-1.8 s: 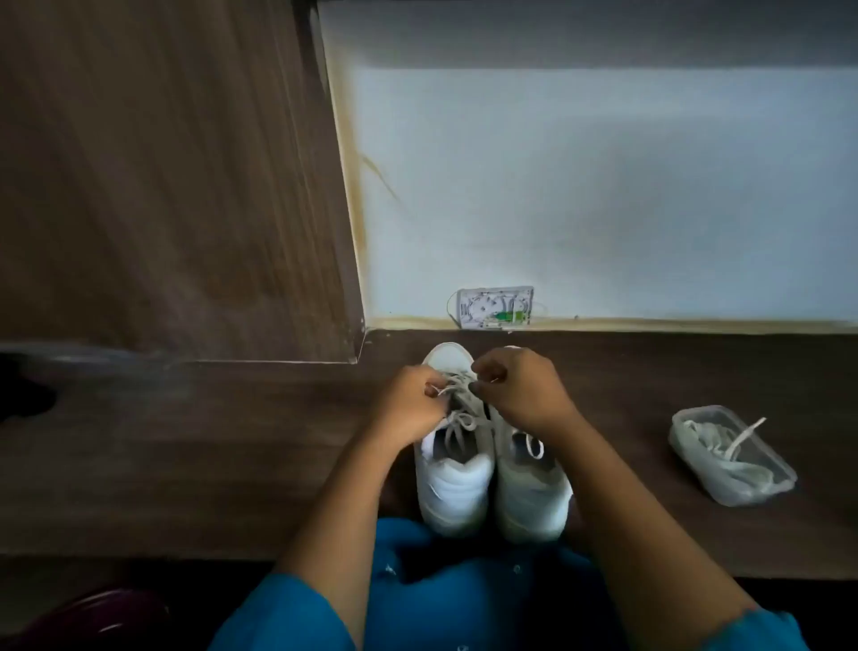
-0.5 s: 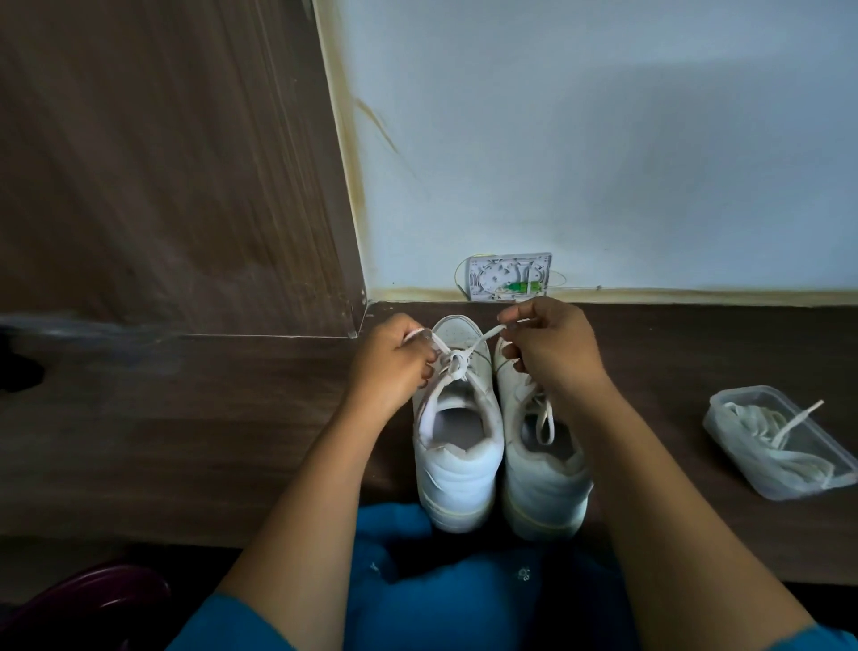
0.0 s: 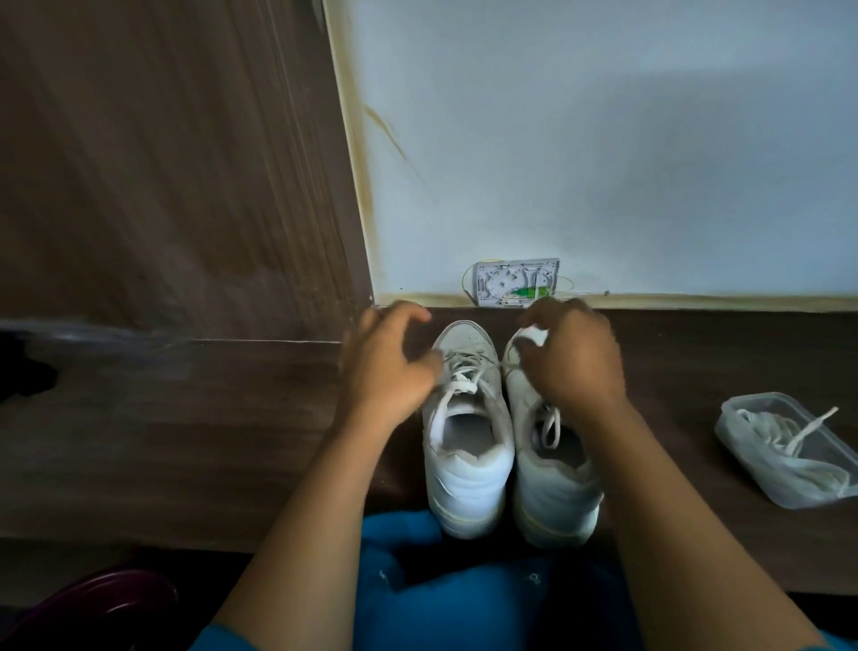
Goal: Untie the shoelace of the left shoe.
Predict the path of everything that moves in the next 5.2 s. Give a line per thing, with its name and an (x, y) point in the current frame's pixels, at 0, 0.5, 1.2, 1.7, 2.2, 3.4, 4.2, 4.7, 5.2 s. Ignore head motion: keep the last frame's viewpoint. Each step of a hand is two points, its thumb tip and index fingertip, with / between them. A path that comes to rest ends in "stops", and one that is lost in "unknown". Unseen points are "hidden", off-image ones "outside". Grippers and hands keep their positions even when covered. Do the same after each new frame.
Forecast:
white shoelace: (465, 372) (474, 393) (452, 385) (469, 375) (459, 372) (455, 386) (450, 379) (443, 381) (451, 389)
left hand: (437, 349)/(431, 317) (453, 402)/(469, 368) (441, 368)/(441, 383) (458, 391)/(471, 373) (457, 364)/(456, 371) (448, 393)/(444, 392) (438, 346)/(451, 344) (439, 336)/(443, 324) (448, 373)/(446, 377)
right hand: (523, 339)/(516, 320) (511, 406)/(520, 413) (457, 391)/(447, 382) (479, 365)/(471, 372) (478, 363)/(474, 337) (470, 372)/(444, 371) (448, 364)/(458, 365) (434, 368)/(451, 380) (455, 333)/(456, 347)

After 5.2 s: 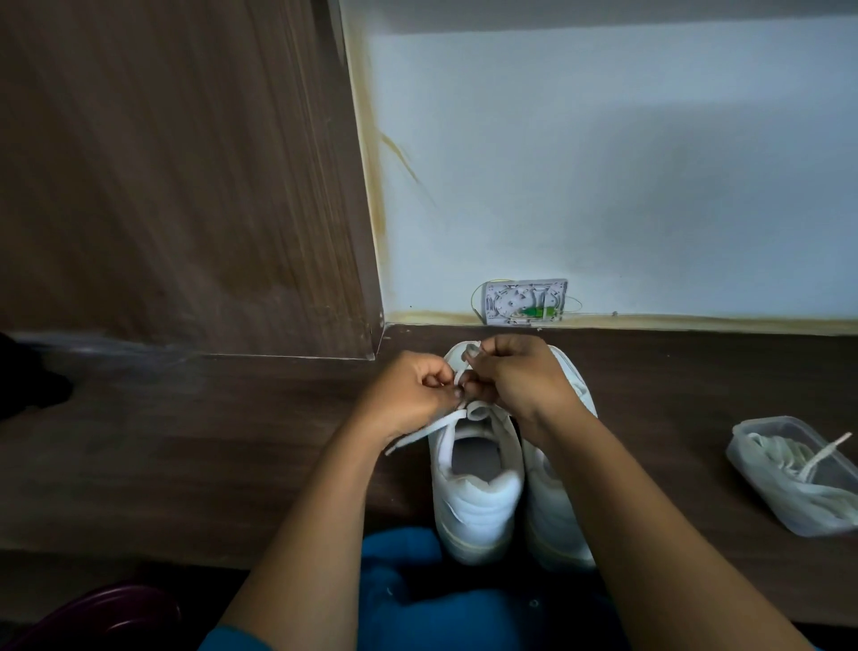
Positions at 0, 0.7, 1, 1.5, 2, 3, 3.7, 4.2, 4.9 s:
white shoelace: (463, 408) (469, 394) (463, 391) (478, 395) (489, 386) (473, 364) (447, 395) (492, 386) (474, 382)
left hand: (459, 392)/(458, 395) (442, 380)/(456, 382) (431, 366)/(424, 363) (478, 388)/(480, 393) (490, 380)/(487, 389) (472, 342)/(483, 328) (415, 324)/(426, 332) (472, 406)/(485, 392) (450, 407)/(469, 390)
right hand: (467, 352)/(469, 366) (473, 331)/(476, 342) (486, 382)/(496, 391) (491, 372)/(491, 355) (499, 345)/(499, 349) (479, 391)/(487, 398) (474, 368)/(485, 390) (531, 379)/(545, 374) (496, 389)/(482, 379)

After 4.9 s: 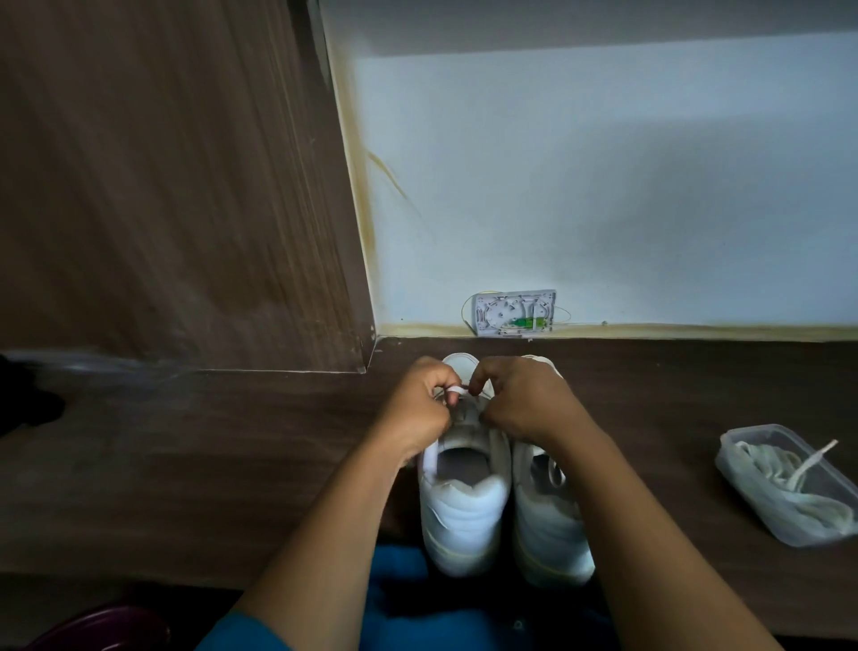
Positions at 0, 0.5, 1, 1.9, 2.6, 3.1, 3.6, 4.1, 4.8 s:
white shoelace: (460, 395) (464, 395) (465, 380) (433, 395) (436, 401) (456, 400) (451, 403) (458, 406) (467, 387)
left hand: (437, 420)/(454, 402) (482, 384)/(474, 394) (464, 417)/(473, 391) (418, 377)/(438, 378) (434, 426)/(449, 395) (450, 394)/(456, 411) (461, 368)/(469, 378) (463, 392)/(457, 399) (466, 391)/(468, 395)
right hand: (482, 402)/(468, 391) (480, 415)/(463, 393) (463, 355)/(457, 362) (475, 403)/(455, 394) (452, 400)/(443, 398) (464, 389)/(464, 396) (449, 390)/(456, 403) (473, 343)/(472, 363) (485, 323)/(489, 346)

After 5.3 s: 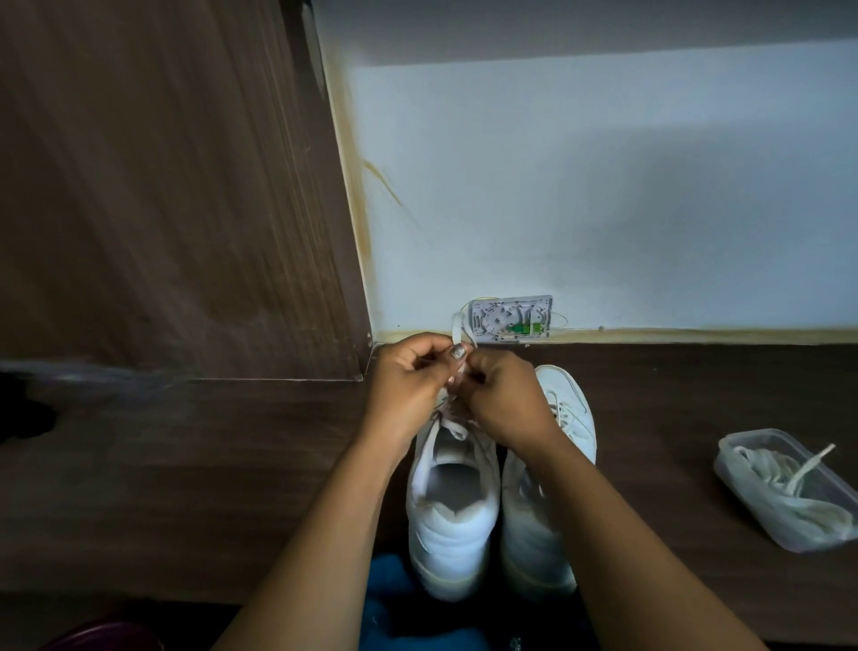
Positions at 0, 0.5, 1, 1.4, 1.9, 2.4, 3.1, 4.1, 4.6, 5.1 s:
white shoelace: (452, 392) (465, 405) (452, 422) (445, 434) (451, 436) (452, 430) (453, 410) (458, 392) (448, 440) (440, 410)
left hand: (461, 350)/(468, 352) (433, 424)/(461, 419) (444, 419)/(450, 412) (440, 411)/(442, 423) (432, 422)/(441, 419) (455, 408)/(460, 410) (461, 388)/(465, 386) (447, 394)/(458, 384) (427, 431)/(440, 430) (427, 404)/(443, 370)
right hand: (449, 375)/(458, 390) (492, 364)/(497, 374) (452, 405)/(448, 389) (448, 418)/(471, 413) (457, 400)/(464, 398) (467, 406)/(458, 383) (470, 373)/(467, 395) (492, 320)/(491, 346) (455, 411)/(436, 410) (441, 400)/(464, 381)

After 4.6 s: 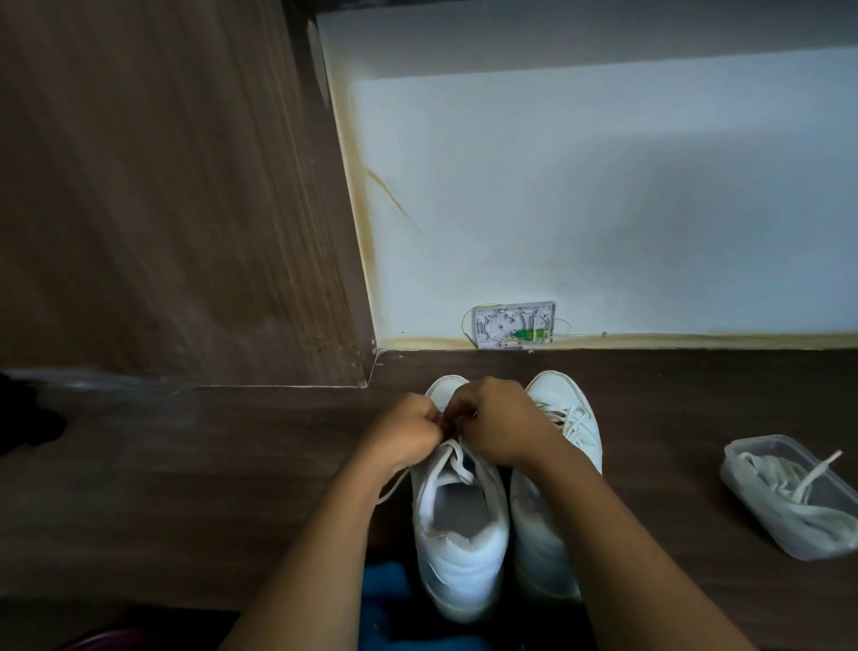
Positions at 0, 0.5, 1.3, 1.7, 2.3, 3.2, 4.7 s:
white shoelace: (452, 447) (444, 417) (434, 409) (446, 390) (449, 400) (454, 413) (434, 428)
left hand: (431, 438)/(443, 437) (431, 411)/(446, 377) (432, 374)/(437, 379) (430, 392)/(442, 392) (433, 426)/(450, 413) (448, 417)/(446, 429) (421, 390)/(407, 383)
right hand: (458, 417)/(440, 416) (445, 407)/(467, 387) (437, 421)/(435, 431) (444, 384)/(447, 397) (439, 378)/(442, 397) (469, 402)/(474, 410) (459, 408)/(452, 407)

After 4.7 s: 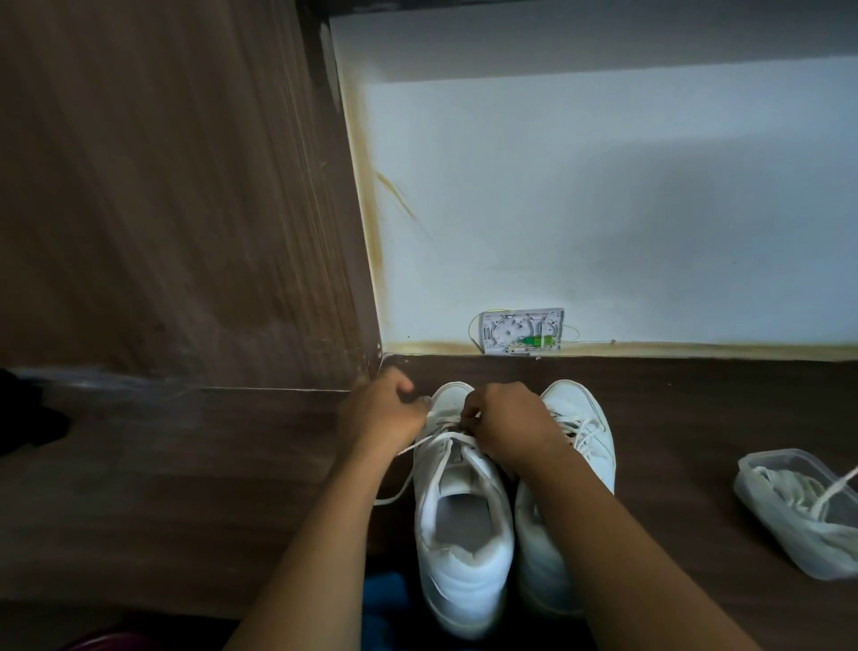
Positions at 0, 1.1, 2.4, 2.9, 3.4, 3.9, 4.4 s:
white sneaker: (463, 514) (458, 516) (448, 512) stops
white shoelace: (441, 435) (462, 431) (454, 398) (458, 382) (458, 384) (455, 384) (467, 405)
left hand: (428, 396)/(415, 389) (455, 411)/(457, 419) (464, 397)/(464, 387) (469, 395)/(475, 393) (466, 426)/(480, 416) (463, 386)/(469, 371) (476, 410)/(482, 401)
right hand: (467, 416)/(460, 414) (475, 404)/(470, 398) (476, 397)/(465, 396) (470, 359)/(472, 375) (498, 383)/(482, 356) (484, 392)/(481, 404) (477, 389)/(471, 401)

